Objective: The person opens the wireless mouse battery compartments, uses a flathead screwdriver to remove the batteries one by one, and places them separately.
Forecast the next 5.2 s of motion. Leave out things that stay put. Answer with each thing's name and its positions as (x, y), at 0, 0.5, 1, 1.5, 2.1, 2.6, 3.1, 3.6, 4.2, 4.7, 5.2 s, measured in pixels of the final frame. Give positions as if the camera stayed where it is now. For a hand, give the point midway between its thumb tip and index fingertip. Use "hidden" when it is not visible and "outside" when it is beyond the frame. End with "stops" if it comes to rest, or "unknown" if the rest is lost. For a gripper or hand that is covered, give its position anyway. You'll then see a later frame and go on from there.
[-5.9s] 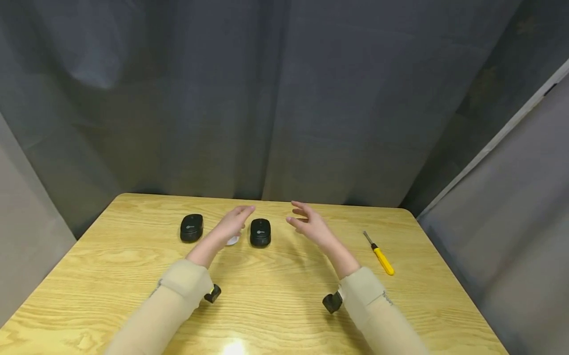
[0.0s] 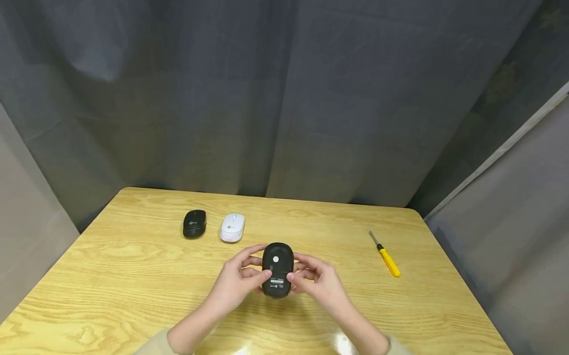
black wireless mouse: (277, 270) (277, 278) (279, 280) (280, 281) (281, 282) (280, 282) (282, 288) (277, 286) stops
black battery cover: (283, 250) (282, 257) (284, 258) (286, 260) (286, 261) (287, 257) (290, 247) (296, 231) (305, 225) (305, 231) (305, 232)
left hand: (278, 256) (279, 261) (281, 264) (283, 266) (284, 266) (283, 267) (284, 272) (279, 269) (279, 271) stops
right hand: (297, 263) (297, 267) (296, 263) (293, 263) (293, 263) (294, 259) (298, 247) (305, 231) (314, 226) (314, 228) (314, 230)

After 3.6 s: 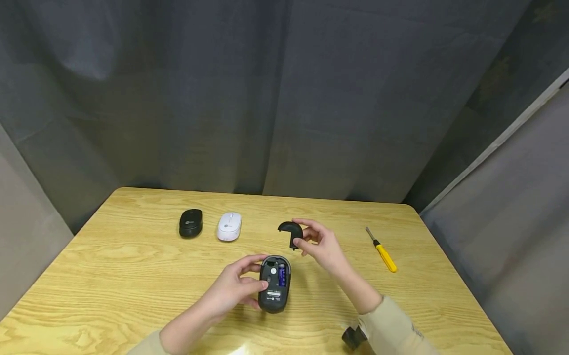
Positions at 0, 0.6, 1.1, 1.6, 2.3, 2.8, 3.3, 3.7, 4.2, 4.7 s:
black wireless mouse: (275, 284) (274, 285) (274, 288) (275, 288) (274, 287) (272, 285) (273, 283) (274, 284) (277, 285) (277, 297)
black battery cover: (293, 230) (303, 223) (302, 228) (303, 230) stops
right hand: (303, 229) (311, 223) (311, 226) (312, 228) (312, 229) (313, 220) (309, 219) (306, 231) (299, 251) (293, 269)

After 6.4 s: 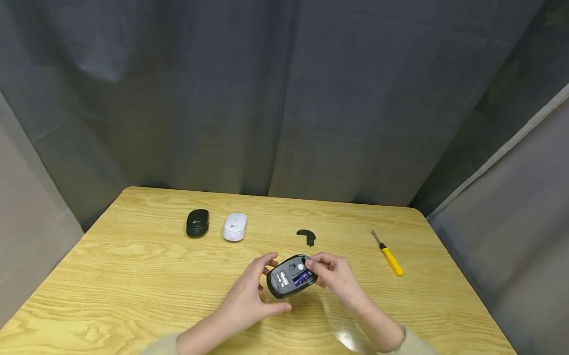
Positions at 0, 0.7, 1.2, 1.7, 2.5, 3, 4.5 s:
black wireless mouse: (292, 276) (289, 276) (284, 276) (280, 275) (275, 267) stops
left hand: (293, 275) (294, 276) (289, 275) (285, 273) (279, 266) stops
right hand: (314, 262) (313, 265) (309, 267) (320, 261) (358, 238) (377, 227) (388, 245)

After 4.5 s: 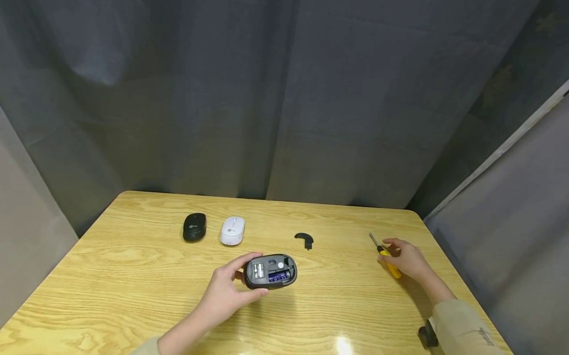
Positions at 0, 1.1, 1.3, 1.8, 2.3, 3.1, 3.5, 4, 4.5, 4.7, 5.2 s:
yellow flathead screwdriver: (385, 255) (385, 256) (385, 255) (386, 247) (379, 236) (367, 233) (357, 239) (343, 253) (332, 261) (328, 265) (323, 273)
right hand: (386, 248) (386, 252) (387, 252) (386, 243) (380, 234) (367, 232) (359, 238) (345, 254) (337, 265) (335, 269) (330, 274)

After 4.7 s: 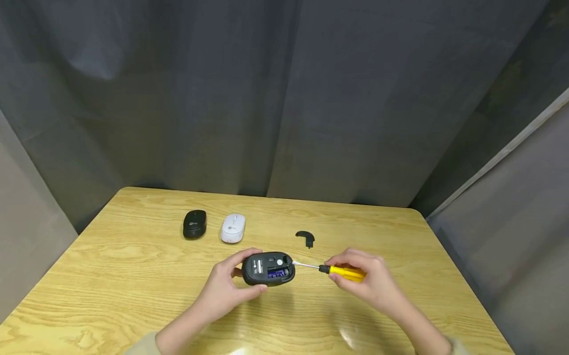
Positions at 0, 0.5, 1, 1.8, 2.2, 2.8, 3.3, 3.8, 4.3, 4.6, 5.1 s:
black wireless mouse: (269, 269) (268, 272) (269, 276) (270, 281) (270, 280) (267, 278) (267, 276) stops
yellow flathead screwdriver: (331, 270) (326, 276) (324, 280) (318, 285) (317, 283) (324, 279) (322, 278) (321, 276) (323, 277) (325, 276) (335, 263)
left hand: (274, 267) (273, 269) (275, 273) (278, 277) (278, 278) (273, 274) (270, 271) stops
right hand: (336, 269) (331, 274) (330, 279) (325, 284) (324, 283) (329, 279) (327, 277) (325, 275) (327, 275) (329, 273) (341, 263)

